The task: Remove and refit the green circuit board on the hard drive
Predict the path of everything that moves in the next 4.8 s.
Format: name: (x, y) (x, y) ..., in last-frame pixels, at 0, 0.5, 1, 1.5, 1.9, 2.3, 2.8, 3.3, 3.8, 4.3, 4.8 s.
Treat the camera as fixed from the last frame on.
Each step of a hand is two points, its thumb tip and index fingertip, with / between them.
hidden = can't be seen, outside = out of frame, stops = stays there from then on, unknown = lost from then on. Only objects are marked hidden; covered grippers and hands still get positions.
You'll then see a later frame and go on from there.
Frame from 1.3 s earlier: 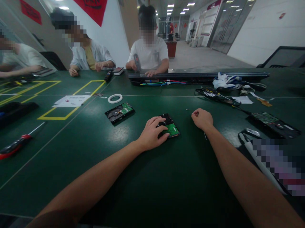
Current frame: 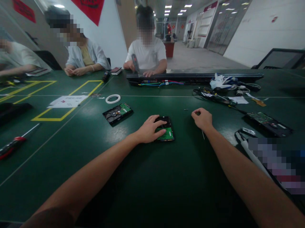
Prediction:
black hard drive with green circuit board: (164, 129) (166, 131) (166, 135) (165, 135) (165, 135) (165, 136) (165, 136) (165, 136) (165, 132) stops
yellow and black screwdriver: (200, 124) (202, 125) (193, 131) (192, 134) (190, 136) stops
left hand: (165, 130)/(167, 122) (166, 134)/(169, 125) (166, 139)/(169, 128) (170, 153)/(172, 141) (170, 151)/(172, 142) (170, 151)/(172, 141) (170, 151)/(172, 142) (170, 151)/(172, 142) (171, 147)/(173, 137) (170, 144)/(173, 135) (170, 144)/(172, 135)
right hand: (194, 113)/(194, 114) (193, 114)/(193, 114) (179, 121)/(179, 121) (176, 128)/(176, 127) (174, 132)/(175, 132) (174, 134)/(174, 135) (174, 134)/(174, 134) (173, 134)/(173, 134) (173, 131)/(174, 131) stops

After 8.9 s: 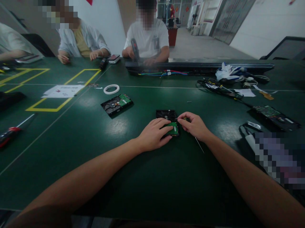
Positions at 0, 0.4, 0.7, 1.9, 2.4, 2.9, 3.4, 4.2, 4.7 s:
black hard drive with green circuit board: (167, 123) (167, 123) (167, 123) (168, 123) (165, 128) (164, 137) (165, 135) (169, 131) (170, 131)
yellow and black screwdriver: (193, 131) (188, 128) (187, 127) (188, 123) (194, 121) (195, 114) (196, 106) (185, 98) (183, 107)
left hand: (170, 137)/(174, 128) (170, 137)/(174, 128) (170, 137)/(173, 127) (166, 116)/(166, 109) (159, 124)/(157, 116) (159, 152)/(162, 124) (165, 149)/(171, 131) (172, 145)/(173, 126) (173, 123)/(170, 113)
right hand: (178, 119)/(178, 120) (188, 119)/(185, 111) (185, 117)/(185, 110) (187, 115)/(190, 108) (193, 112)/(197, 106) unknown

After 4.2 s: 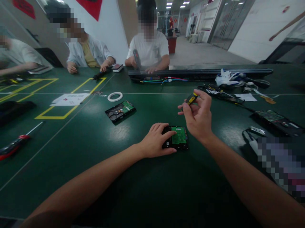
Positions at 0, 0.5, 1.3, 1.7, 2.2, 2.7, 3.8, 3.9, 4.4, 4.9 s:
yellow and black screwdriver: (187, 106) (185, 114) (184, 114) (184, 115) (184, 115) (182, 116) stops
left hand: (175, 151)/(176, 133) (176, 130)/(172, 120) (175, 133)/(175, 124) stops
right hand: (185, 107)/(195, 91) (183, 116)/(196, 100) (182, 117)/(193, 102) (181, 118)/(192, 102) (181, 118)/(192, 102) (179, 119)/(190, 104) (179, 120)/(190, 104) (179, 119)/(190, 104) (179, 119)/(190, 104) (175, 118)/(188, 103)

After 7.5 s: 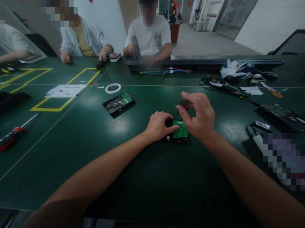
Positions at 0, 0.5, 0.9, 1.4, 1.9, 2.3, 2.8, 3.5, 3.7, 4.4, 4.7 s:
left hand: (177, 126)/(173, 120) (177, 126)/(172, 120) (177, 126)/(172, 119) (176, 126)/(170, 120) (181, 146)/(182, 135) (178, 143)/(182, 135) stops

